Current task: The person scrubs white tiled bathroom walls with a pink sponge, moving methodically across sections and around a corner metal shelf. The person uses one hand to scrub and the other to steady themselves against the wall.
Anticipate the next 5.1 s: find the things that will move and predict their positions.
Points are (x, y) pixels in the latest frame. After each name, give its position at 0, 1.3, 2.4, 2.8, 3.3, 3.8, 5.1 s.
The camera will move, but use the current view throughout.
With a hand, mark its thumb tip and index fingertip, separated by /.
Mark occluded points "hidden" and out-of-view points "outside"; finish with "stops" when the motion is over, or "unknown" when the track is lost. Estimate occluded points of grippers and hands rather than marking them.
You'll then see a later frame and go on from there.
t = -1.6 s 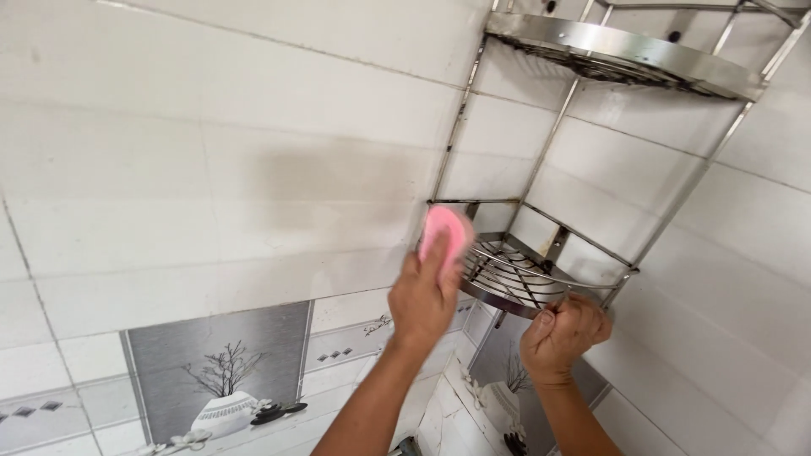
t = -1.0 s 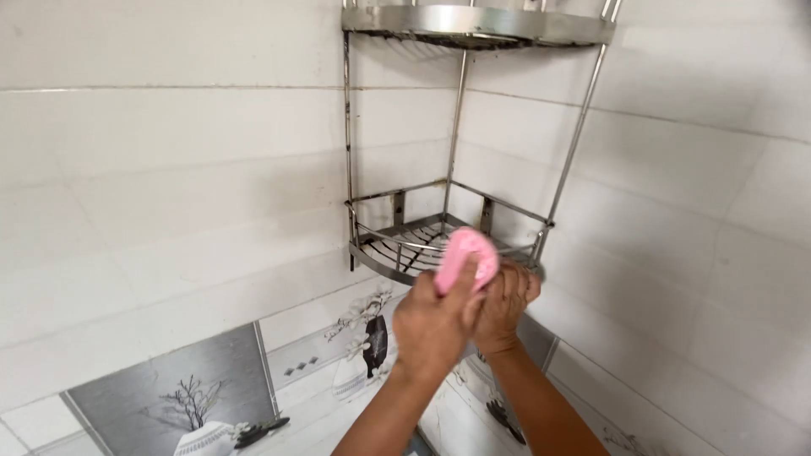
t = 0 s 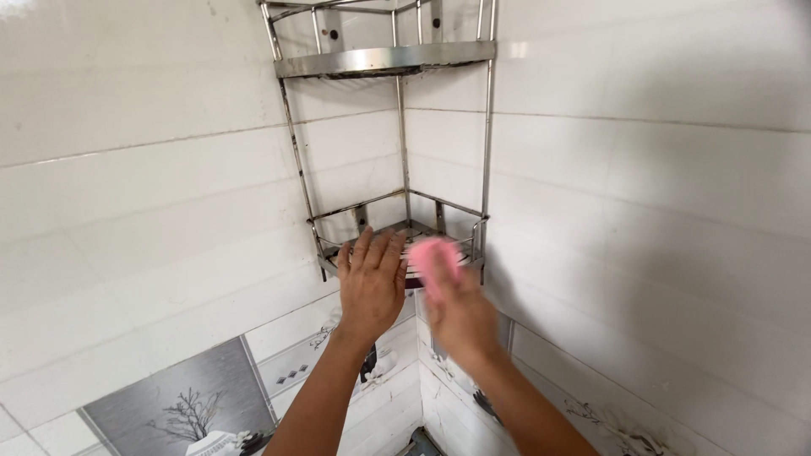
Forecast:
pink scrub brush: (435, 263) (479, 136) (468, 209) (470, 212) (507, 174) (519, 238) (497, 123)
left hand: (403, 264)/(401, 244) (419, 248)/(403, 258) (414, 250)/(400, 251) (415, 251)/(403, 251) (417, 256)/(402, 255) (418, 259)/(406, 256) (418, 262)/(408, 261)
right hand: (437, 285)/(449, 248) (495, 168)/(466, 142) (477, 223)/(460, 204) (479, 222)/(464, 203) (514, 201)/(499, 171) (545, 260)/(510, 246) (530, 154)/(491, 117)

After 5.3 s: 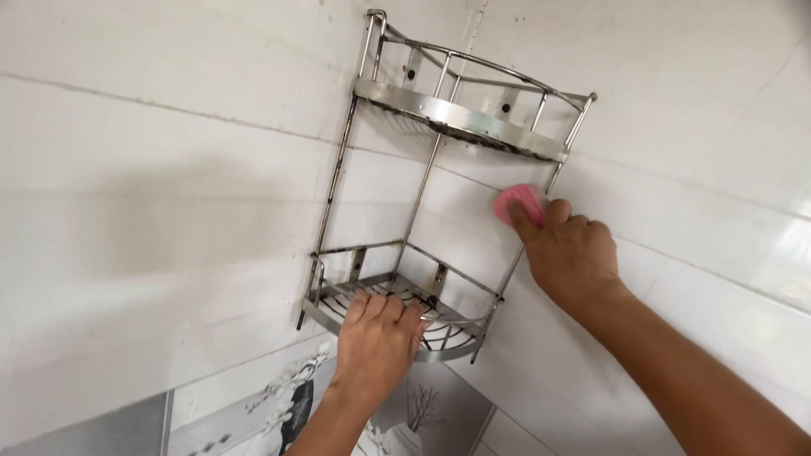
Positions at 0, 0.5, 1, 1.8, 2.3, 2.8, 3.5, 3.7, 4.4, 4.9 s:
pink scrub brush: (522, 208) (439, 175) (448, 182) (420, 212) (450, 246) (404, 276) (453, 245) (460, 248) (411, 212) (390, 233)
left hand: (426, 322)/(413, 314) (417, 313)/(404, 315) (414, 304)/(403, 310) (394, 307)/(404, 305) (394, 300)/(400, 302) (376, 302)/(389, 303) (387, 309)/(394, 308) (396, 316)/(401, 304) (319, 284)/(327, 262) (311, 285)/(322, 261)
right hand: (545, 241)/(517, 199) (451, 207)/(434, 173) (457, 214)/(440, 181) (435, 235)/(406, 208) (475, 263)/(437, 241) (430, 287)/(390, 284) (449, 271)/(466, 222) (454, 269)/(483, 227) (411, 221)/(419, 216) (386, 222)/(381, 229)

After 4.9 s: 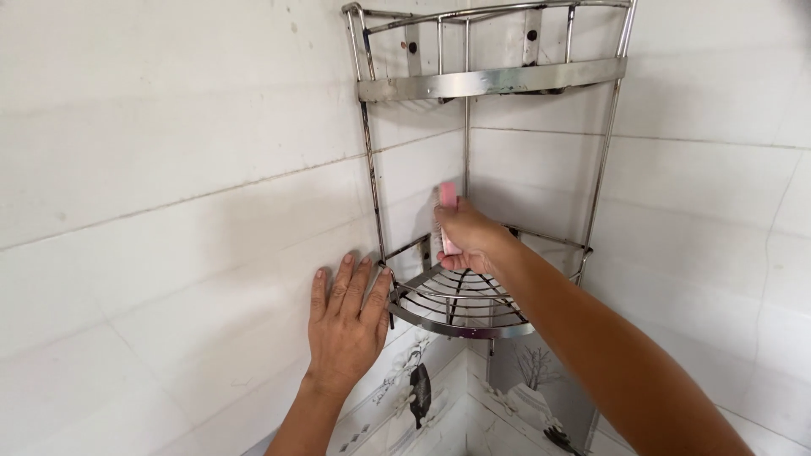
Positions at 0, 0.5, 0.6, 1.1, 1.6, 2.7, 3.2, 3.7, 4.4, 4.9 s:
pink scrub brush: (447, 217) (461, 138) (459, 128) (405, 149) (387, 199) (306, 72) (341, 232) (325, 92) (466, 112) (446, 106)
left hand: (383, 297)/(386, 272) (300, 298)/(295, 269) (295, 306)/(291, 278) (296, 309)/(291, 281) (297, 308)/(290, 279) (292, 311)/(266, 279) (356, 290)/(349, 250) (356, 100)/(296, 80) (471, 135)/(424, 76) (469, 135)/(420, 80)
right hand: (440, 207)/(437, 215) (447, 149)/(456, 136) (443, 141)/(468, 119) (384, 168)/(416, 127) (388, 232)/(363, 190) (294, 124)/(295, 45) (360, 268)/(372, 206) (527, 100)/(546, 65) (543, 93)/(535, 79) (572, 84)/(536, 74)

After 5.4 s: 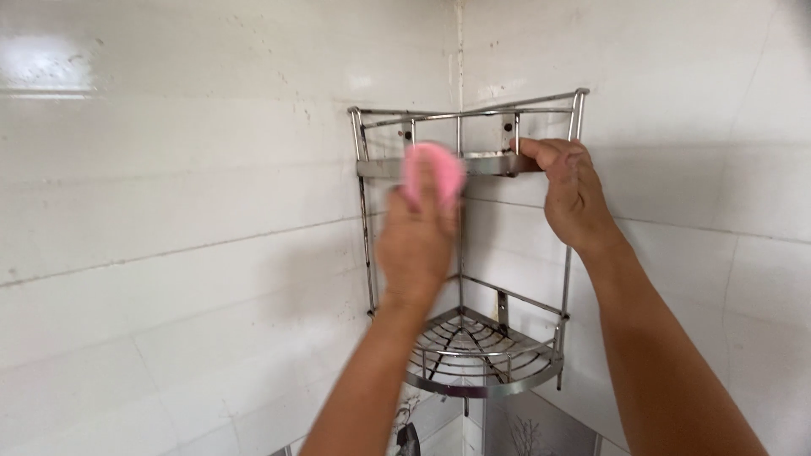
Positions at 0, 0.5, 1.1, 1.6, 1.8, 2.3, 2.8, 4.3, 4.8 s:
pink scrub brush: (432, 179) (355, 191) (369, 184) (424, 280) (419, 301) (481, 244) (503, 112) (374, 107) (287, 145)
left hand: (449, 200)/(417, 153) (390, 204)/(350, 172) (404, 203)/(362, 174) (427, 270)/(420, 258) (442, 293)/(418, 295) (456, 317)/(441, 244) (424, 189)/(415, 159) (424, 239)/(401, 184) (309, 310)/(286, 272)
right hand: (570, 150)/(517, 144) (567, 147)/(511, 144) (570, 150)/(517, 143) (526, 248)/(529, 207) (462, 336)/(459, 284) (473, 272)/(509, 223) (503, 141)/(527, 80) (381, 135)/(383, 81) (295, 190)/(292, 125)

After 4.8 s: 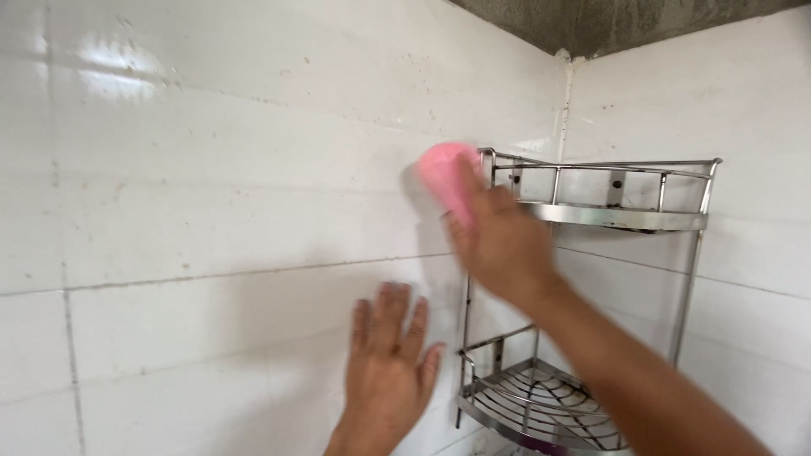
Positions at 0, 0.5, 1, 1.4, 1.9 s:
pink scrub brush: (451, 180) (515, 72) (516, 37) (470, 13) (446, 55)
left hand: (442, 344)/(424, 301) (340, 341)/(318, 290) (337, 347)/(315, 294) (336, 350)/(316, 299) (334, 355)/(297, 305)
right hand: (448, 222)/(460, 163) (486, 78)/(522, 48) (493, 48)/(529, 25) (450, 44)/outside (428, 92)/(454, 49)

